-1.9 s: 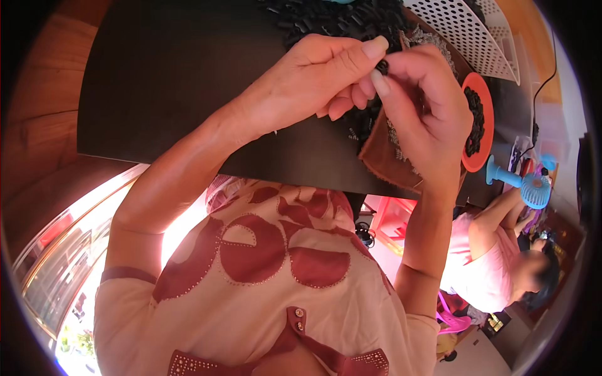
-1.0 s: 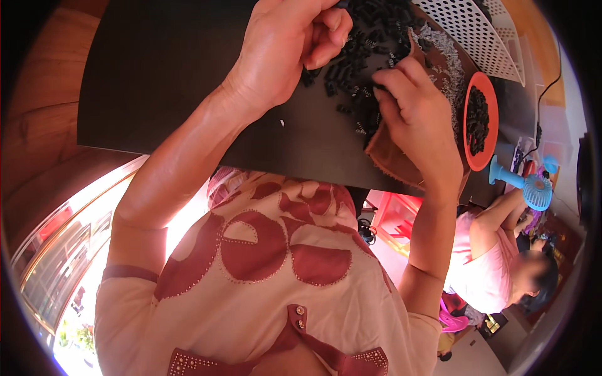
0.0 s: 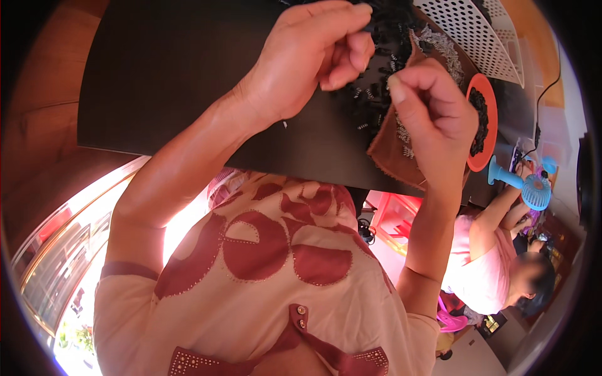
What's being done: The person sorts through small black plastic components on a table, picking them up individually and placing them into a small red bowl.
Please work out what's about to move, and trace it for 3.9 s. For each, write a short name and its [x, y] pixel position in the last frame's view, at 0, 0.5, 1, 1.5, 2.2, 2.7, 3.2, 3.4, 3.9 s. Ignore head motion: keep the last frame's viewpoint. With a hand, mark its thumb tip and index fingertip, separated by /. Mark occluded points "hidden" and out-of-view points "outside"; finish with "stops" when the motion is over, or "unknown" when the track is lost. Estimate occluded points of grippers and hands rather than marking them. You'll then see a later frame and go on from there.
black plastic tube piece: [388, 86] [388, 43] [369, 18] [343, 2] [351, 13] [367, 38] [388, 68] [392, 71] [394, 91]
left hand: outside/[362, 44] [374, 22]/[381, 62] [365, 5]/[365, 41] outside/[338, 12] outside/[336, 22] [361, 17]/[360, 51] [386, 41]/[382, 71] [389, 40]/[393, 72] [401, 65]/[389, 93]
right hand: [386, 87]/[393, 83] [405, 47]/[402, 38] [416, 48]/[418, 31] [383, 71]/[382, 61] [377, 66]/[388, 64] [400, 79]/[408, 72] [399, 84]/[407, 72] [403, 86]/[413, 82] [397, 104]/[408, 97]

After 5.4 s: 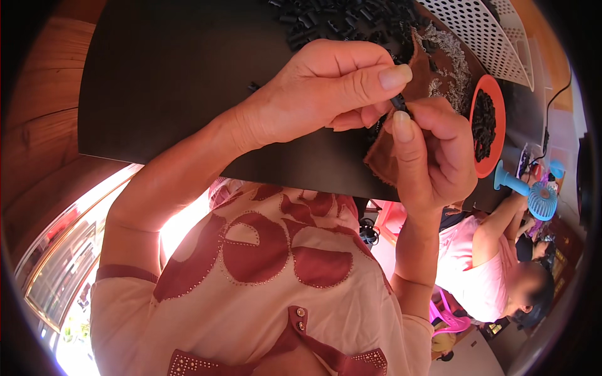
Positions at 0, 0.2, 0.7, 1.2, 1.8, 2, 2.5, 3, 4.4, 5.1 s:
black plastic tube piece: [398, 102] [397, 101] [392, 100] [391, 94] [396, 92] [395, 95] [389, 92] [386, 95] [388, 94] [389, 102]
left hand: [400, 70]/[388, 105] [400, 69]/[387, 102] [404, 63]/[389, 97] [398, 56]/[386, 97] [393, 63]/[398, 90] [396, 62]/[396, 92] [394, 57]/[392, 85] [388, 62]/[387, 91] [386, 64]/[382, 97] [398, 65]/[381, 107]
right hand: [390, 114]/[407, 108] [386, 112]/[404, 108] [379, 112]/[394, 66] [376, 106]/[394, 71] [381, 104]/[399, 69] [378, 105]/[397, 74] [372, 103]/[392, 70] [376, 107]/[387, 72] [387, 103]/[396, 97] [372, 114]/[392, 88]

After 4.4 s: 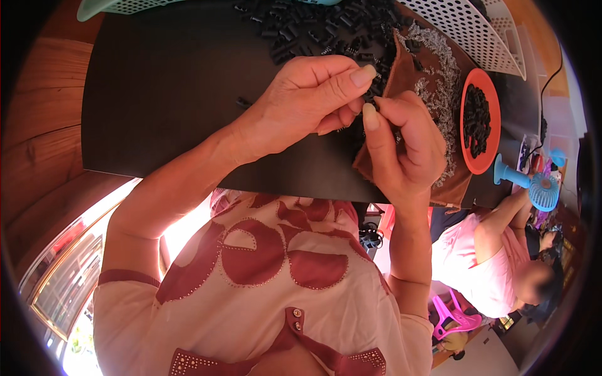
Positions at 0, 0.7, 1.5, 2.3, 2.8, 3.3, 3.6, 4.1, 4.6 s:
black plastic tube piece: hidden hidden hidden [379, 78] [363, 65] [361, 67] [377, 78] [362, 67] hidden
black plastic tube piece: hidden hidden hidden [329, 125] [329, 125] [329, 125] [329, 125] [329, 125] [345, 132]
left hand: [366, 68]/[365, 100] [376, 68]/[364, 110] [376, 83]/[352, 128] outside/[294, 35] outside/[277, 29] outside/[283, 28] [341, 25]/[337, 68] [351, 44]/[351, 69] [333, 38]/[336, 57]
right hand: [370, 106]/[378, 99] [356, 118]/[372, 91] [352, 131]/[379, 120] [386, 84]/[383, 67] [372, 66]/[368, 53] [364, 74]/[368, 64] [374, 87]/[381, 76] [367, 79]/[364, 62] [355, 137]/[360, 130]

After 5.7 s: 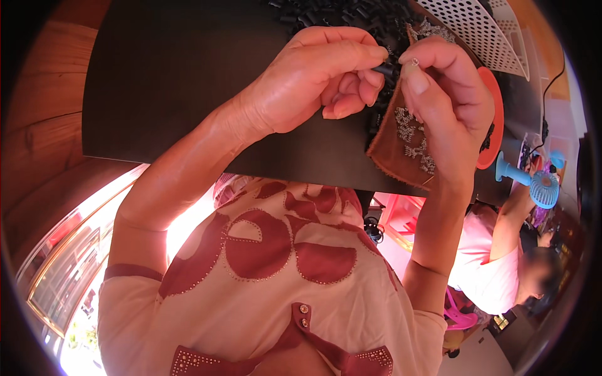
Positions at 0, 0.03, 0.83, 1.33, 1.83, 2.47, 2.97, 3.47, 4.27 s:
black plastic tube piece: [383, 70] [382, 69] [375, 51] [385, 43] [342, 9] hidden hidden hidden hidden
left hand: [374, 44]/[373, 75] [375, 43]/[372, 75] [363, 27]/[373, 61] [372, 27]/[380, 57] outside/[342, 13] outside/[324, 9] outside/[326, 14] outside/[321, 10] unknown
right hand: [408, 72]/[402, 60] [410, 72]/[403, 57] [388, 50]/[392, 44] [386, 53]/[392, 44] [371, 111]/[374, 93] [418, 74]/[416, 63] [438, 93]/[438, 85] [379, 87]/[379, 77] [389, 50]/[382, 37]

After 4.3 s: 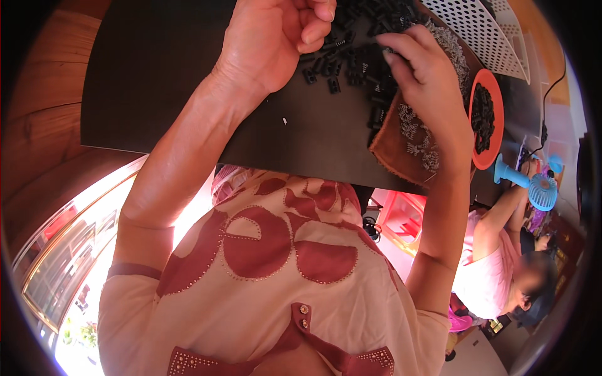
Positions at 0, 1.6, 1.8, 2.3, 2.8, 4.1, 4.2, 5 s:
black plastic tube piece: hidden hidden hidden hidden [350, 11] [381, 65] [384, 69] [377, 68]
right hand: [392, 52]/[387, 39] [410, 39]/[406, 28] [393, 30]/[392, 22] [385, 26]/[387, 21] [397, 48]/[396, 33] [402, 94]/[406, 82] [403, 94]/[405, 81] [387, 87]/[392, 76]

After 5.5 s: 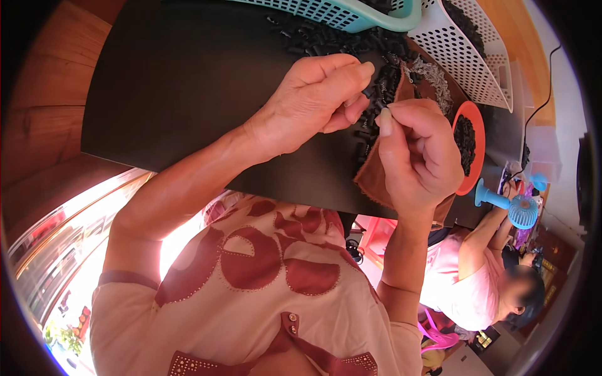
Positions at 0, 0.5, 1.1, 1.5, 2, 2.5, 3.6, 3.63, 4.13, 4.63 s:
black plastic tube piece: [368, 95] [374, 113] [375, 117] [374, 116] [383, 124] [381, 137] [374, 152] [375, 153] [469, 148] hidden
small black plastic insert: hidden hidden hidden hidden [390, 137] [386, 146] hidden hidden [470, 150] hidden
left hand: [369, 61]/[371, 92] [377, 81]/[374, 112] [379, 84]/[374, 118] [378, 86]/[375, 121] [385, 96]/[379, 126] [387, 108]/[379, 135] [394, 127]/[371, 152] [396, 128]/[371, 153] [362, 60]/[355, 119] [305, 19]/[324, 69]
right hand: [384, 117]/[393, 111] [385, 128]/[388, 122] [376, 131]/[386, 124] [374, 128]/[382, 123] [373, 141]/[391, 131] [371, 149]/[390, 144] [355, 145]/[381, 138] [356, 146]/[382, 139] [460, 149]/[469, 135] [419, 101]/[420, 89]

